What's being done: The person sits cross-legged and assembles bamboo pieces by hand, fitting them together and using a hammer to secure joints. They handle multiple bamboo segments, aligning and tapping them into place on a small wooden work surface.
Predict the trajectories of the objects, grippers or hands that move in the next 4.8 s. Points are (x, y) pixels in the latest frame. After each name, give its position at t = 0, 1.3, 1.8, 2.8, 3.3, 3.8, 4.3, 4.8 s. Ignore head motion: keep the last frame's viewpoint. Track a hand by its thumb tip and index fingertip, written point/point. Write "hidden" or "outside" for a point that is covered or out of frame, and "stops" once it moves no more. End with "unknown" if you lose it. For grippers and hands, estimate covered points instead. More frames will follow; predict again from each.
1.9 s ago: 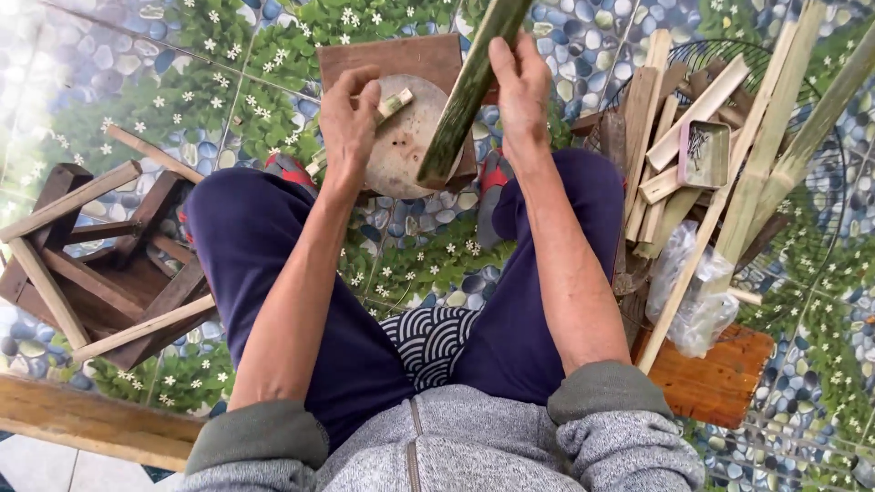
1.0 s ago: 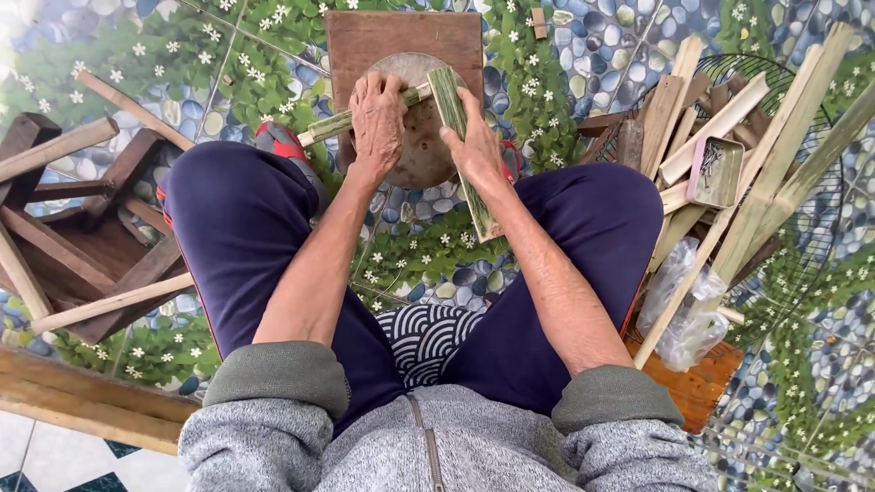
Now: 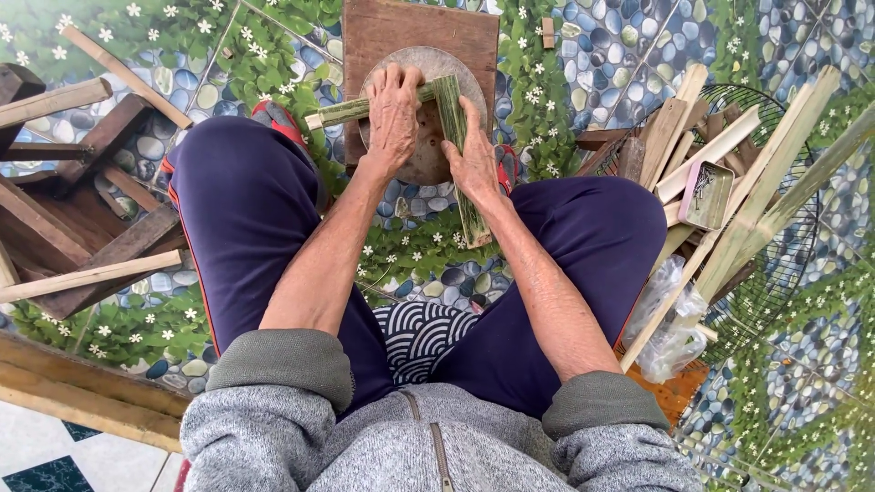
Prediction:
wide dark green bamboo slat: (461, 161) (465, 157) (464, 159) (500, 61) (501, 67) (492, 73) stops
narrow green bamboo strip with notched ends: (373, 105) (375, 96) (378, 96) outside (370, 0) (363, 12) (354, 11) (350, 12)
left hand: (408, 101)/(418, 86) (417, 120)/(427, 86) (427, 119)/(425, 97) (434, 1)/outside (457, 8)/outside (457, 13)/outside (463, 16)/outside (467, 15)/outside
right hand: (445, 143)/(463, 95) (448, 142)/(463, 93) (442, 140)/(465, 94) (502, 72)/(515, 20) (499, 78)/(512, 21) (490, 82)/(502, 26) (486, 80)/(495, 29) (484, 81)/(491, 35)

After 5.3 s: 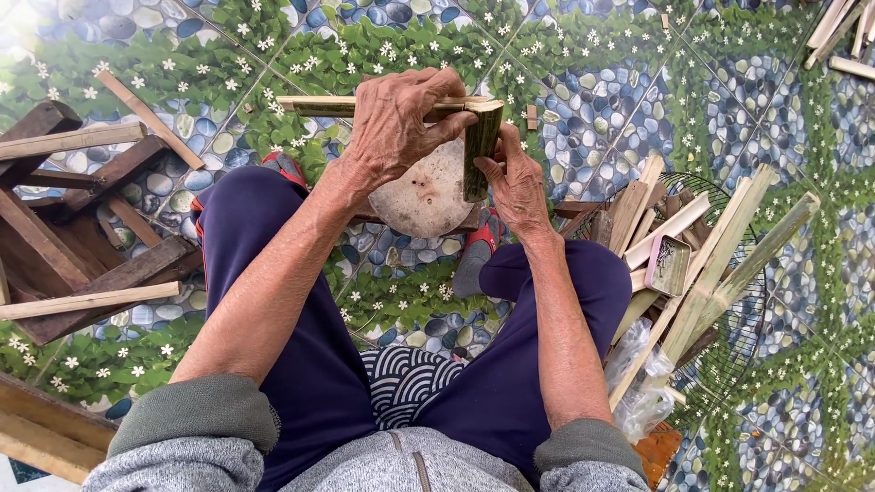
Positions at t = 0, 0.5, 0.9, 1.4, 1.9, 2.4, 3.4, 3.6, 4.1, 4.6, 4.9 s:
wide dark green bamboo slat: (480, 149) (472, 165) (458, 192) (458, 203) (454, 177) (425, 215) (444, 213) stops
narrow green bamboo strip with notched ends: (376, 107) (379, 115) (380, 121) (394, 115) (461, 68) (410, 114) (381, 147) stops
left hand: (475, 111)/(456, 100) (477, 125)/(459, 114) (471, 137)/(454, 128) (445, 133)/(450, 126) (468, 109)/(462, 106) (437, 129)/(438, 135) (401, 159)/(416, 143) (410, 180)/(412, 144) (402, 155)/(413, 141) (402, 161)/(414, 140) (403, 168)/(414, 141)
right hand: (481, 162)/(504, 122) (488, 139)/(495, 109) (474, 149)/(474, 128) (482, 145)/(477, 130) (510, 125)/(511, 109) (464, 158)/(460, 154) (445, 156)/(465, 149) (429, 192)/(453, 162) (435, 198)/(452, 157) stops

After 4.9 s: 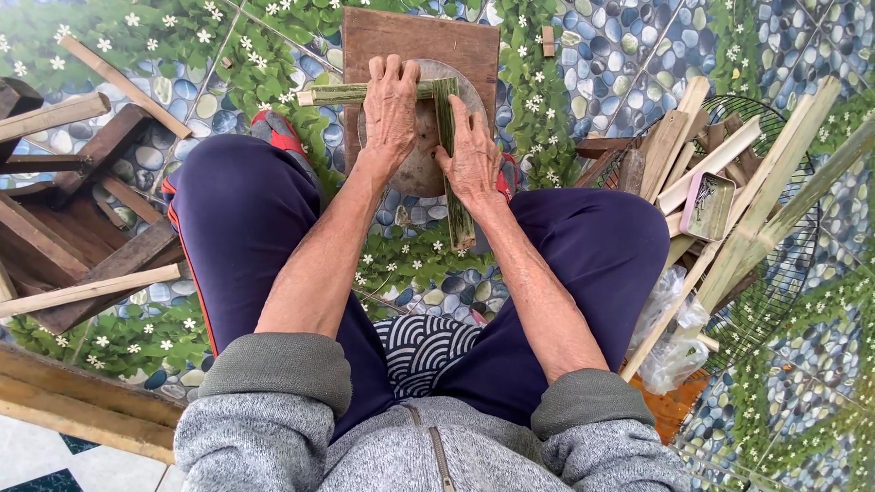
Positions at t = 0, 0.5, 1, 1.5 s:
left hand: (400, 114)/(408, 80) (399, 104)/(409, 87) (422, 132)/(429, 85) (418, 126)/(428, 88)

